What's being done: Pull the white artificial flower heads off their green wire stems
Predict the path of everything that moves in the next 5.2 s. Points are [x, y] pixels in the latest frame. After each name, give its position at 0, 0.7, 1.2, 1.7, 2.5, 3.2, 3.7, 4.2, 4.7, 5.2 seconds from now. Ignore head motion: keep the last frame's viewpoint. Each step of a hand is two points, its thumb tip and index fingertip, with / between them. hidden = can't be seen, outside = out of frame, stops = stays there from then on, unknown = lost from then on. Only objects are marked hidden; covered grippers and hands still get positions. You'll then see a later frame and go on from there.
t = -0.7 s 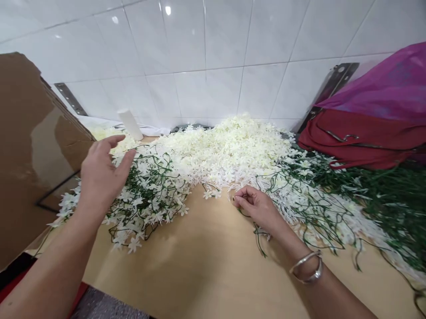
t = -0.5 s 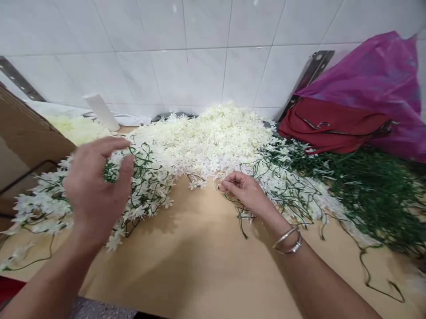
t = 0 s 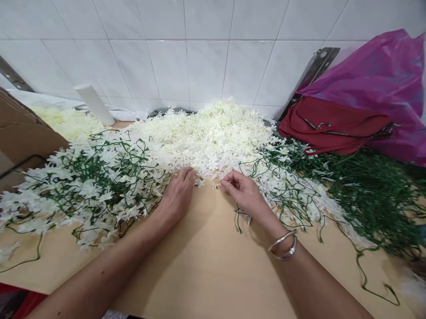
green wire stem with white blossoms: [198, 178] [198, 178] [198, 178] [198, 178] [198, 178] [198, 178] [198, 178] [198, 178] [207, 186] [204, 195]
white artificial flower head: hidden hidden [196, 184] [202, 188] [210, 190] [208, 190] [208, 191] [219, 182] [227, 179] [216, 185]
left hand: [190, 180]/[198, 173] [195, 187]/[198, 185] [202, 185]/[197, 181] [205, 182]/[203, 189] [212, 197]/[216, 191] [207, 191]/[208, 192] [205, 193]/[206, 194] [196, 182]/[200, 178] [201, 184]/[207, 181] [205, 188]/[202, 189]
right hand: [221, 182]/[223, 186] [233, 180]/[223, 177] [220, 181]/[220, 180] [210, 190]/[209, 193] [212, 190]/[215, 188] [207, 191]/[213, 186] [207, 193]/[210, 185] [220, 179]/[225, 181] [227, 176]/[232, 178] [215, 184]/[218, 184]

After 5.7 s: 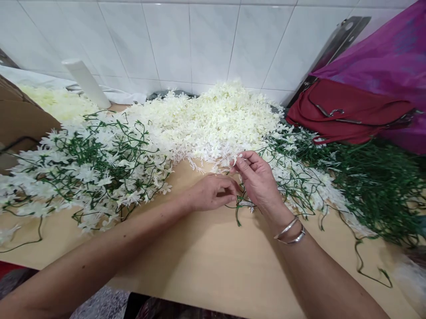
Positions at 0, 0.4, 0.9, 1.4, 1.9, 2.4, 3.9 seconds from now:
green wire stem with white blossoms: [226, 191] [206, 191] [201, 197] [198, 200] [195, 200] [198, 200] [199, 207]
white artificial flower head: [234, 160] [224, 167] [210, 185] [205, 189] [201, 189] [203, 187] [211, 199]
left hand: [237, 199]/[236, 203] [206, 186]/[205, 189] [202, 192]/[201, 194] [203, 193]/[202, 196] [201, 192]/[200, 196] [203, 193]/[203, 192] [201, 194]/[204, 194]
right hand: [236, 158]/[238, 159] [222, 168]/[224, 169] [209, 183]/[212, 185] [203, 188]/[207, 191] [198, 188]/[204, 190] [200, 186]/[206, 188] [208, 167]/[205, 173]

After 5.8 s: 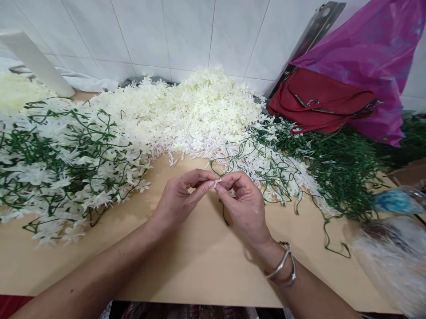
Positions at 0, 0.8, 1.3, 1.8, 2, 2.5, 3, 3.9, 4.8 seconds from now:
green wire stem with white blossoms: [187, 205] [185, 202] [195, 211] [195, 207] [196, 206] [194, 208] stops
white artificial flower head: hidden [192, 195] [204, 220] [207, 214] [208, 210] [206, 211] [207, 212] [210, 210] [206, 215]
white artificial flower head: [217, 183] [220, 181] [217, 186] [204, 198] [205, 197] [202, 198] [202, 200] [202, 195] [199, 198]
left hand: [213, 183]/[216, 181] [182, 207]/[184, 203] [198, 201]/[201, 200] [197, 198]/[201, 200] [197, 196]/[199, 201] [197, 199]/[201, 202] [197, 199]/[198, 208] [198, 198]/[199, 205] [198, 199]/[197, 208]
right hand: [217, 184]/[220, 183] [221, 180]/[225, 183] [214, 185]/[218, 186] [204, 196]/[207, 197] [204, 195]/[208, 197] [202, 197]/[204, 199] [201, 198]/[204, 200] [197, 193]/[201, 194] [197, 196]/[202, 198]

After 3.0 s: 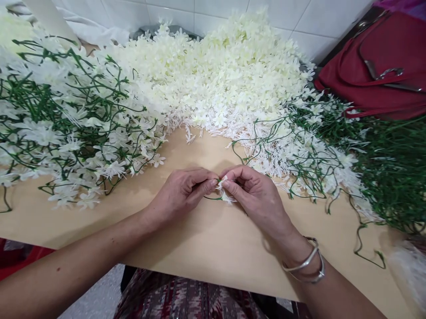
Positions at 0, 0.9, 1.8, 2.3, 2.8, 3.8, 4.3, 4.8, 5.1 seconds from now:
bent green wire stem: hidden hidden hidden [240, 154] [240, 154] [226, 154] [227, 157] [217, 186] [214, 192]
white artificial flower head: [227, 198] [231, 196] [226, 201] [78, 16] hidden hidden hidden hidden hidden
right hand: [222, 182]/[225, 184] [221, 176]/[223, 177] [219, 179]/[224, 182] [276, 151]/[269, 153] [243, 163]/[242, 160] [228, 176]/[223, 166] [250, 161]/[244, 157] [232, 142]/[229, 148] [244, 144]/[240, 144]

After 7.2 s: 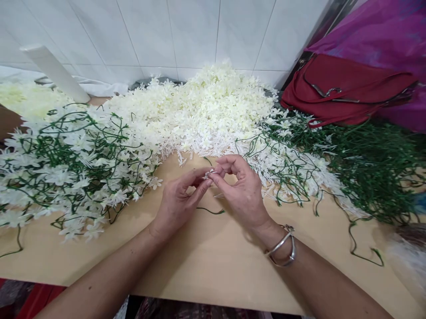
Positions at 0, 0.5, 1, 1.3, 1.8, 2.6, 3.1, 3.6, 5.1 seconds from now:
bent green wire stem: [207, 210] [207, 210] [207, 210] [207, 210] [205, 199] [203, 183] [199, 198] [200, 201] [200, 196]
white artificial flower head: [208, 176] [215, 174] [221, 164] [226, 162] [195, 219] [219, 168] [213, 175] [212, 176] [206, 177]
left hand: [211, 182]/[214, 171] [214, 188]/[208, 174] [190, 166]/[188, 159] [191, 170]/[193, 164] [188, 166]/[190, 167] [206, 179]/[202, 168] [208, 181]/[205, 179] [208, 182]/[206, 184] [204, 175]/[204, 181]
right hand: [213, 173]/[215, 163] [210, 175]/[214, 177] [220, 164]/[222, 165] [225, 160]/[228, 163] [193, 219]/[197, 220] [216, 167]/[220, 169] [210, 174]/[216, 179] [210, 176]/[214, 178] [203, 175]/[210, 180]

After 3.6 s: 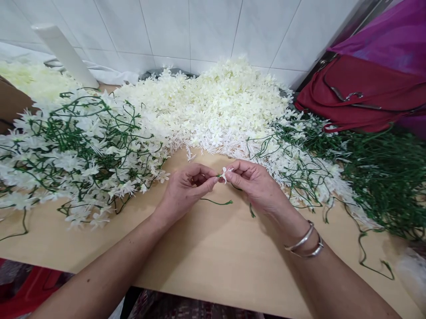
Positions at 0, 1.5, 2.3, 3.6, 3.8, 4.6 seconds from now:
white artificial flower head: [224, 174] [217, 175] [222, 173] [220, 176] [219, 177] [221, 186]
left hand: [219, 179]/[216, 181] [215, 172]/[214, 178] [219, 176]/[216, 179] [216, 176]/[215, 178] [216, 177]/[216, 181] [215, 188]/[215, 191]
right hand: [224, 173]/[226, 176] [214, 172]/[220, 178] [218, 174]/[221, 176] [217, 173]/[220, 175] [217, 175]/[219, 177] [240, 158]/[237, 151]

